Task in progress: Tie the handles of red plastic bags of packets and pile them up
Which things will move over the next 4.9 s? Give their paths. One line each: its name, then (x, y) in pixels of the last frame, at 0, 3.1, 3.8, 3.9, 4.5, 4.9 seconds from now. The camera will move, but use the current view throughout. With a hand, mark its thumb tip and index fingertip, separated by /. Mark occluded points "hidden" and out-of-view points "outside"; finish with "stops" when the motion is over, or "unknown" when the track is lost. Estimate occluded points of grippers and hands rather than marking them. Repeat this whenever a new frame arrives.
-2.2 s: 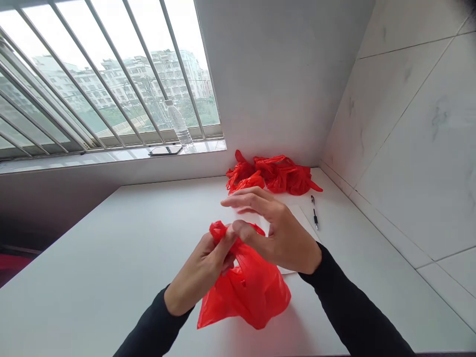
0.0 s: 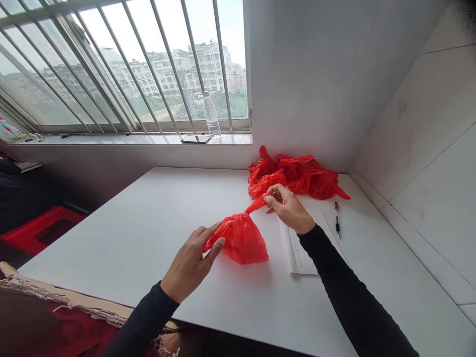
red plastic bag of packets: (264, 185) (264, 185) (259, 201) (253, 215) (243, 222) (248, 219)
right hand: (263, 197)/(267, 198) (293, 176)/(291, 174) (272, 193)/(270, 183) (265, 203)/(262, 194) (268, 206)/(264, 203) (260, 203)/(262, 207)

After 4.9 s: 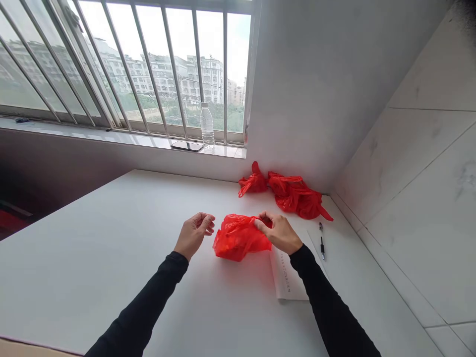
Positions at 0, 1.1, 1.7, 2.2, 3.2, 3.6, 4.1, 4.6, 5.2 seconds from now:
red plastic bag of packets: (239, 237) (232, 237) (236, 243) (243, 246) (236, 267) (238, 268) (236, 267) (237, 270) (235, 272)
left hand: (214, 215)/(215, 222) (209, 211)/(205, 213) (210, 220)/(210, 215) (215, 230)/(207, 224) (213, 256)/(189, 300) (211, 261)/(199, 304) (211, 261)/(203, 300) (210, 263)/(200, 296) (209, 265)/(200, 300)
right hand: (254, 222)/(256, 225) (262, 212)/(264, 216) (267, 216)/(267, 222) (279, 218)/(274, 211) (257, 253)/(258, 260) (257, 248)/(254, 249) (252, 248)/(249, 246) (249, 256)/(261, 263) (244, 260)/(242, 254)

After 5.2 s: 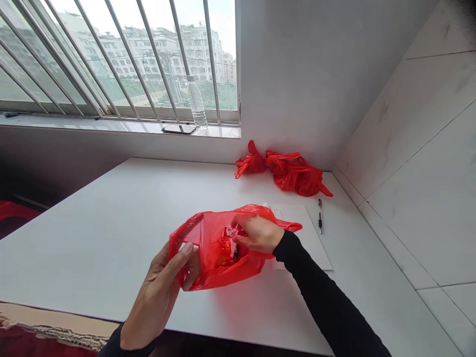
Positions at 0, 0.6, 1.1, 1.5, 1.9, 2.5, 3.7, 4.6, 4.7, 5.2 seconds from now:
red plastic bag of packets: (224, 250) (225, 253) (229, 254) (227, 250) (229, 257) (220, 252) (235, 267) stops
left hand: (191, 245)/(185, 276) (192, 245)/(185, 273) (197, 245)/(189, 272) (167, 220)/(180, 223) (172, 226)/(175, 239) (138, 217)/(146, 217) (239, 221)/(237, 212) (227, 213)/(236, 233) (230, 221)/(234, 233) (210, 237)/(229, 219)

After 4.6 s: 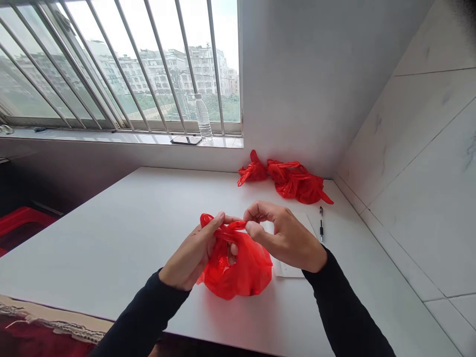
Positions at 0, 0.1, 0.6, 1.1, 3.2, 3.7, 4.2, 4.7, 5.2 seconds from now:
red plastic bag of packets: (253, 171) (253, 171) (253, 171) (253, 171) (253, 171) (253, 171) (253, 171) (253, 171) (242, 207)
left hand: (229, 217)/(238, 235) (232, 224)/(236, 235) (214, 239)/(232, 223) (205, 253)/(215, 233) unknown
right hand: (250, 229)/(247, 233) (245, 238)/(239, 237) (232, 227)/(221, 226) (245, 218)/(250, 223) unknown

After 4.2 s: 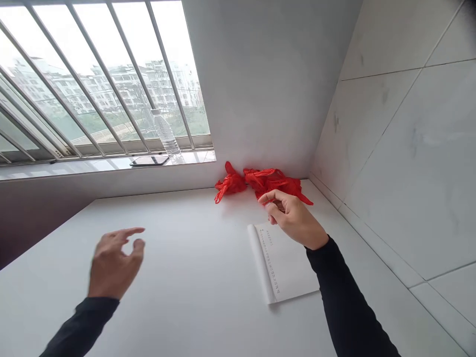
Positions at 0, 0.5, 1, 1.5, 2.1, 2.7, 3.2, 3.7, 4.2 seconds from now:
red plastic bag of packets: (231, 182) (231, 182) (224, 230) (217, 301) (227, 279) (224, 270) (223, 258) stops
left hand: (163, 227)/(163, 222) (224, 203)/(221, 201) (205, 246)/(216, 242) (207, 277)/(195, 279) (210, 272)/(207, 276) (192, 251)/(192, 259) (189, 247)/(191, 251) (180, 243)/(181, 247) (184, 249)/(178, 253)
right hand: (267, 207)/(260, 205) (278, 192)/(273, 191) (235, 235)/(229, 220) (216, 275)/(209, 274) (225, 266)/(222, 267) (222, 257)/(223, 259) (242, 248)/(242, 250) (246, 231)/(248, 232) (231, 230)/(231, 218)

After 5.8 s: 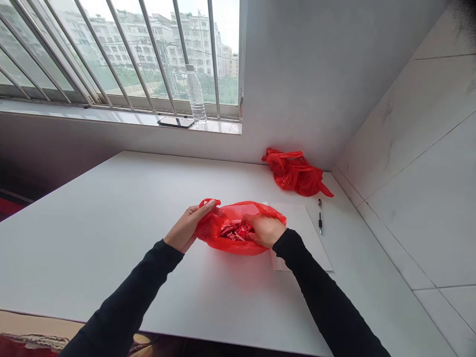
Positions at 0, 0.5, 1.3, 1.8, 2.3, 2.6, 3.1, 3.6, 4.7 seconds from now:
red plastic bag of packets: (238, 229) (237, 227) (235, 227) (235, 226) (242, 233) (243, 229) (244, 238) (235, 224) (237, 247)
left hand: (218, 202)/(221, 216) (225, 221)/(226, 225) (224, 214)/(223, 218) (229, 224)/(230, 199) (230, 238)/(235, 217) (230, 233)/(233, 206) (227, 260)/(237, 259) (199, 174)/(218, 185) (255, 216)/(247, 232)
right hand: (251, 234)/(246, 225) (244, 230)/(238, 227) (249, 243)/(239, 244) (255, 223)/(254, 227) (270, 237)/(256, 220) (272, 231)/(259, 219) (270, 218)/(270, 223) (293, 180)/(282, 179) (251, 206)/(239, 193)

